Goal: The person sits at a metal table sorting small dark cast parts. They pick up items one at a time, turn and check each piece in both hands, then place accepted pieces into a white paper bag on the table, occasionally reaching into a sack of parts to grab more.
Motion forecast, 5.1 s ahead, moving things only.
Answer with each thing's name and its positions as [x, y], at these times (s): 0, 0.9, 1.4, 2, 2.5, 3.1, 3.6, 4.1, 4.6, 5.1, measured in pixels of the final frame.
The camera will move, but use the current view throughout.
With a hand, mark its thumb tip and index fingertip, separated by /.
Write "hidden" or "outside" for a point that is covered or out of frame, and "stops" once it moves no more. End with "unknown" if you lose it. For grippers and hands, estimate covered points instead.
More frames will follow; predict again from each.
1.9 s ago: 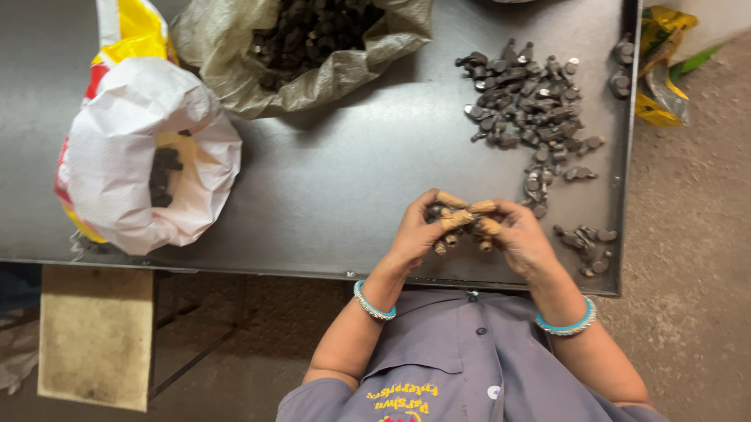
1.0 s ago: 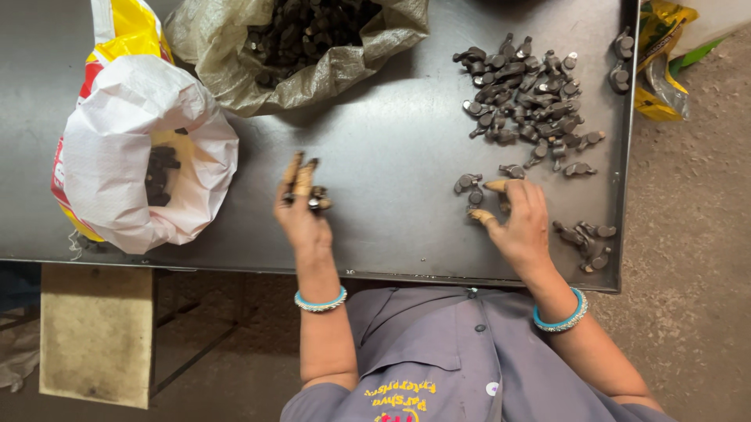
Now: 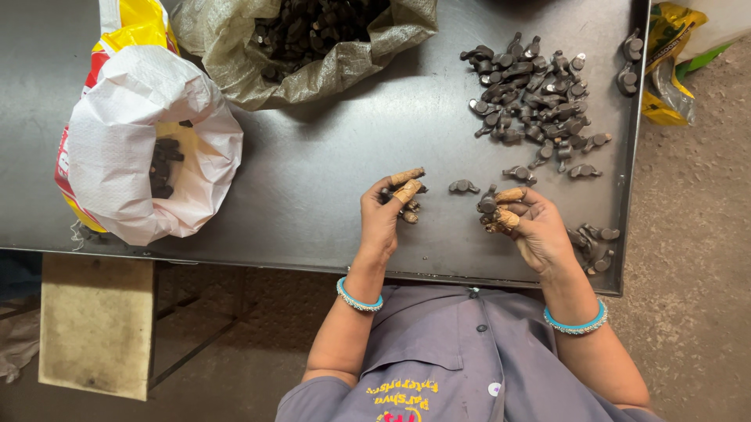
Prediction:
small dark cast part: [464, 186] [465, 185] [476, 198] [441, 223] hidden hidden hidden hidden hidden hidden
small dark cast part: [519, 175] [519, 175] [519, 175] [519, 175] [508, 176] [472, 209] [479, 217] [427, 217] [423, 215] hidden
small dark cast part: hidden hidden hidden hidden hidden [524, 190] [524, 190] [516, 210] [504, 199] [493, 206]
left hand: [415, 186]/[416, 175] [435, 205]/[437, 196] [454, 203]/[454, 208] [435, 185]/[456, 205] [305, 56]/[345, 25] [457, 210]/[457, 198] [460, 212]/[458, 213] [429, 184]/[440, 200] [425, 189]/[430, 194] [457, 204]/[457, 195]
right hand: [501, 212]/[501, 199] [477, 187]/[478, 172] [492, 197]/[488, 185] [479, 216]/[479, 203] [507, 187]/[514, 163] [481, 218]/[491, 198] [497, 214]/[495, 205] [508, 219]/[515, 199] [500, 206]/[524, 184] [492, 215]/[518, 191]

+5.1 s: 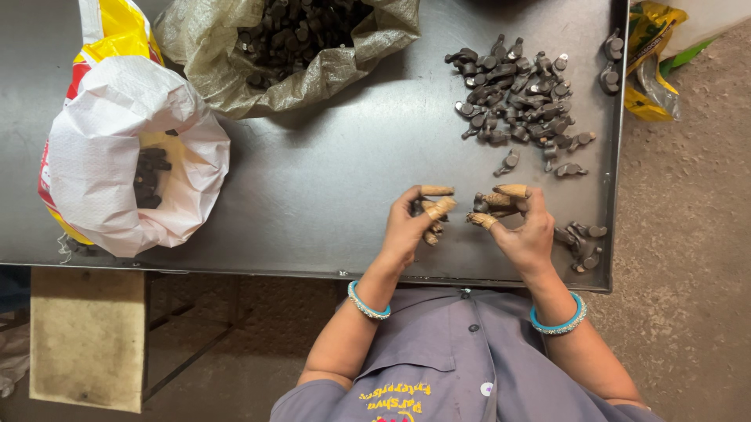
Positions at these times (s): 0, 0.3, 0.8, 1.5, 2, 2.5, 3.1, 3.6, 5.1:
small dark cast part: [482, 205] [466, 209] hidden hidden hidden hidden hidden hidden hidden
small dark cast part: [507, 163] [507, 163] [507, 163] [507, 163] [507, 163] [507, 163] [468, 166] [452, 195] hidden
small dark cast part: [570, 170] [570, 170] [555, 172] [476, 176] [457, 195] [468, 207] hidden hidden hidden
left hand: [447, 205]/[447, 196] [457, 204]/[453, 195] [181, 181]/[174, 177] [369, 170]/[364, 156] [419, 195]/[419, 180] [430, 202]/[433, 191] [220, 176]/[229, 174] [425, 186]/[428, 174] [306, 179]/[302, 163]
right hand: [481, 214]/[506, 190] [465, 223]/[483, 197] [527, 180]/[561, 140] [473, 193]/[485, 163] [459, 206]/[468, 190] [469, 219]/[487, 195] [481, 181]/[482, 155] [466, 202]/[475, 182] [505, 214]/[516, 195]

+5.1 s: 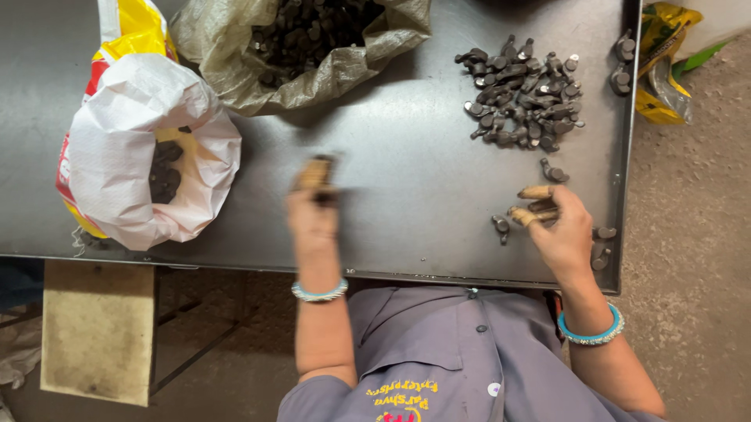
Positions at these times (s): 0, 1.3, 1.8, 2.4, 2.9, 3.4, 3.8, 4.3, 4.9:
small dark cast part: [554, 172] [554, 172] [554, 172] [554, 172] [537, 182] [525, 199] [516, 204] hidden hidden
small dark cast part: [501, 227] [482, 207] [486, 206] [469, 205] hidden hidden hidden hidden hidden
handful of dark cast parts: hidden hidden hidden hidden [519, 101] [471, 152] [455, 172] stops
left hand: [316, 177]/[311, 161] [459, 206]/[459, 205] [464, 206]/[471, 213] [471, 180]/[479, 185] [512, 134]/[541, 97] [476, 182]/[497, 159] [439, 201]/[442, 188] [441, 196]/[464, 219] [439, 200]/[454, 212]
right hand: [514, 214]/[526, 196] [500, 201]/[491, 193] [505, 194]/[497, 200] [504, 201]/[514, 179] [525, 190]/[550, 168] [536, 192]/[518, 183] [524, 196]/[506, 193] [493, 188]/[490, 162] [501, 210]/[515, 190]

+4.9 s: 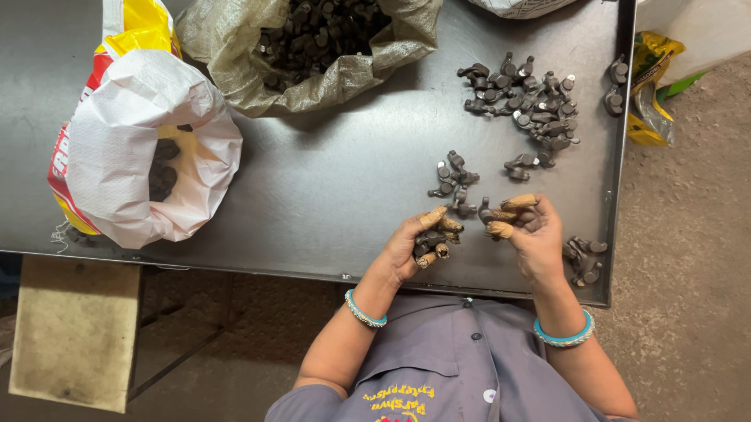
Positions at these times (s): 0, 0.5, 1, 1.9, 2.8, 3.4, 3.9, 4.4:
handful of dark cast parts: [431, 241] [431, 243] [431, 241] [412, 229] [418, 234] [432, 216] hidden hidden
small dark cast part: hidden hidden hidden hidden hidden hidden [469, 179] [465, 213]
left hand: [436, 210]/[451, 222] [440, 214]/[452, 223] [426, 201]/[454, 220] [407, 193]/[432, 211] [418, 196]/[441, 208] [424, 176]/[447, 182] [317, 46]/[305, 31] [458, 226]/[459, 200]
right hand: [496, 221]/[510, 203] [510, 215]/[490, 201] [480, 220]/[479, 205] [507, 216]/[492, 212] [487, 195]/[494, 178] [480, 196]/[479, 180] [475, 191]/[471, 168] [481, 220]/[490, 203]

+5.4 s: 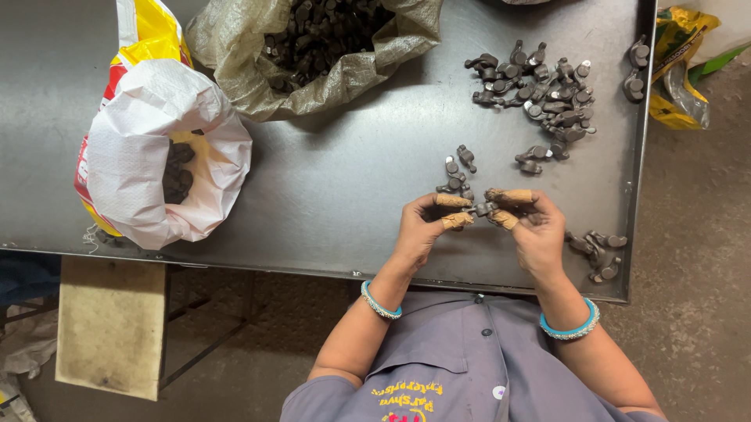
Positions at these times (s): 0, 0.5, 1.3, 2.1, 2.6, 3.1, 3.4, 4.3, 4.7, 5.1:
small dark cast part: hidden hidden [476, 208] [491, 213] [495, 212] [452, 222] [407, 211] [424, 220] [449, 225] [402, 209]
small dark cast part: hidden hidden hidden hidden hidden hidden [465, 189] [513, 204] [459, 216] hidden
left hand: [464, 217]/[464, 202] [464, 209]/[463, 207] [445, 186]/[442, 162] [460, 209]/[459, 180] [448, 202]/[454, 199] [434, 191]/[461, 206] [406, 181]/[423, 192] [429, 190]/[442, 200] [440, 189]/[465, 201] [395, 174]/[416, 179]
right hand: [501, 213]/[506, 195] [500, 204]/[492, 199] [479, 219]/[475, 190] [500, 216]/[501, 199] [512, 214]/[500, 204] [480, 220]/[479, 206] [454, 196]/[466, 173] [528, 196]/[512, 178] [477, 209]/[474, 191] [473, 214]/[477, 191]

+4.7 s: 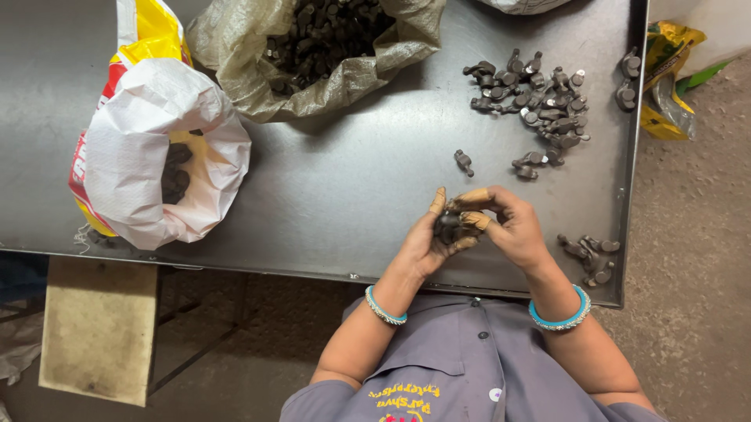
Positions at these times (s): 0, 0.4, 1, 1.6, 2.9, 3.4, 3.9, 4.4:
small dark cast part: [446, 229] [399, 212] [419, 218] [417, 170] hidden hidden hidden hidden
small dark cast part: [466, 207] [467, 206] [506, 208] [496, 204] hidden hidden hidden hidden
handful of dark cast parts: hidden hidden [558, 122] [558, 122] [558, 122] [550, 117] [465, 188] [465, 188]
left hand: [437, 193]/[462, 205] [393, 177]/[413, 183] [419, 188]/[435, 194] [412, 128]/[434, 126] [380, 179]/[350, 150] [371, 147]/[363, 140] [209, 155]/[178, 163] [373, 179]/[356, 158]
right hand: [473, 213]/[471, 195] [470, 217]/[473, 195] [512, 207]/[496, 196] [509, 208]/[496, 199] [609, 88]/[625, 52] [553, 84]/[564, 58] [536, 125]/[541, 110] [535, 186]/[533, 161]

